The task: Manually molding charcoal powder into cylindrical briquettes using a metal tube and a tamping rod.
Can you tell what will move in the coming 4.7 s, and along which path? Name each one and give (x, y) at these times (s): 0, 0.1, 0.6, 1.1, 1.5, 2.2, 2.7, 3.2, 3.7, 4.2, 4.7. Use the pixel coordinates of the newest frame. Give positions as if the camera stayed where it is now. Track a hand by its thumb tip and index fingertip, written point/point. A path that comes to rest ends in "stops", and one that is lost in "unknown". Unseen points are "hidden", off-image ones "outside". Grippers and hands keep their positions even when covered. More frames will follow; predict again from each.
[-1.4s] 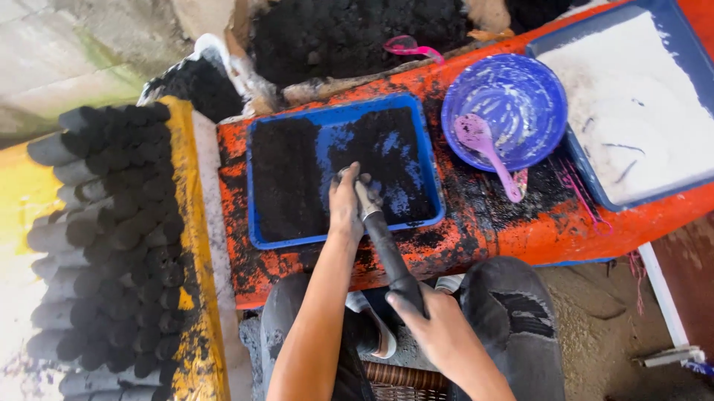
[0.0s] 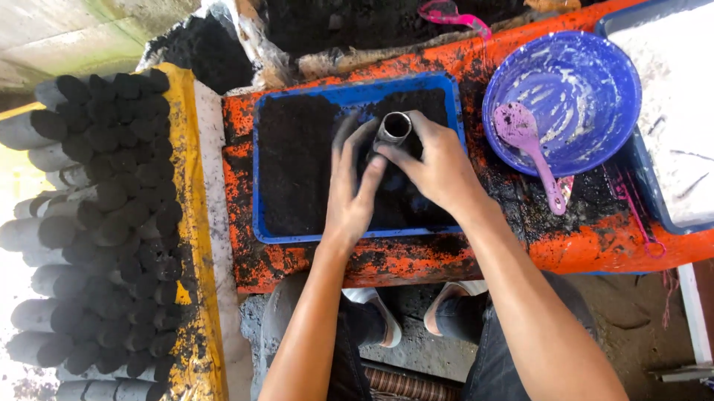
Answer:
shiny metal tube: (390, 136) (377, 141) (313, 141) (308, 142) (321, 143) (314, 143) (324, 143) stops
left hand: (383, 154)/(375, 117) (405, 160)/(369, 114) (315, 141)/(283, 122) (308, 139)/(285, 124) (322, 136)/(299, 119) (314, 135)/(287, 122) (326, 128)/(294, 119) (329, 134)/(306, 121) (320, 130)/(296, 119) (320, 127)/(289, 119) (326, 131)/(304, 119)
right hand: (384, 151)/(391, 126) (375, 164)/(375, 136) (361, 199)/(351, 178) (383, 188)/(383, 170) (369, 206)/(368, 194) (378, 222)/(390, 218) (399, 171)/(400, 144) (404, 160)/(405, 159) (408, 161)/(410, 153) (398, 227)/(403, 227) (395, 136)/(412, 97)

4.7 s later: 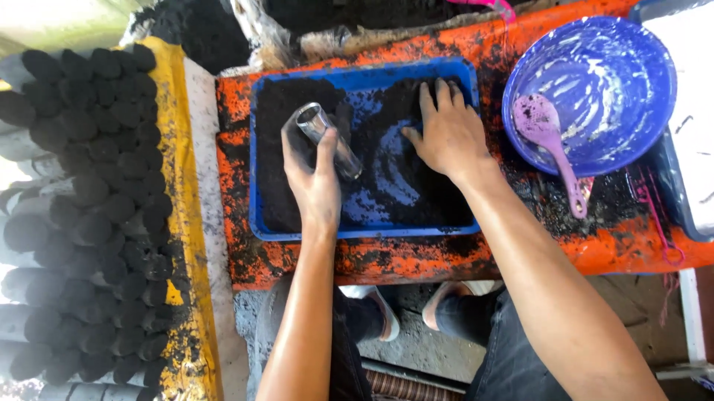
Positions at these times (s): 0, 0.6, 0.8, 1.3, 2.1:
shiny metal tube: (329, 140) (332, 144) (345, 143) (364, 147) (397, 158)
left hand: (333, 126)/(308, 110) (338, 127)/(312, 111) (355, 133)/(330, 116) (376, 141)/(353, 121) (416, 163)/(396, 132)
right hand: (405, 130)/(425, 87) (409, 219)/(416, 181) (407, 225)/(415, 203) (402, 218)/(412, 210) (442, 66)/(399, 90)

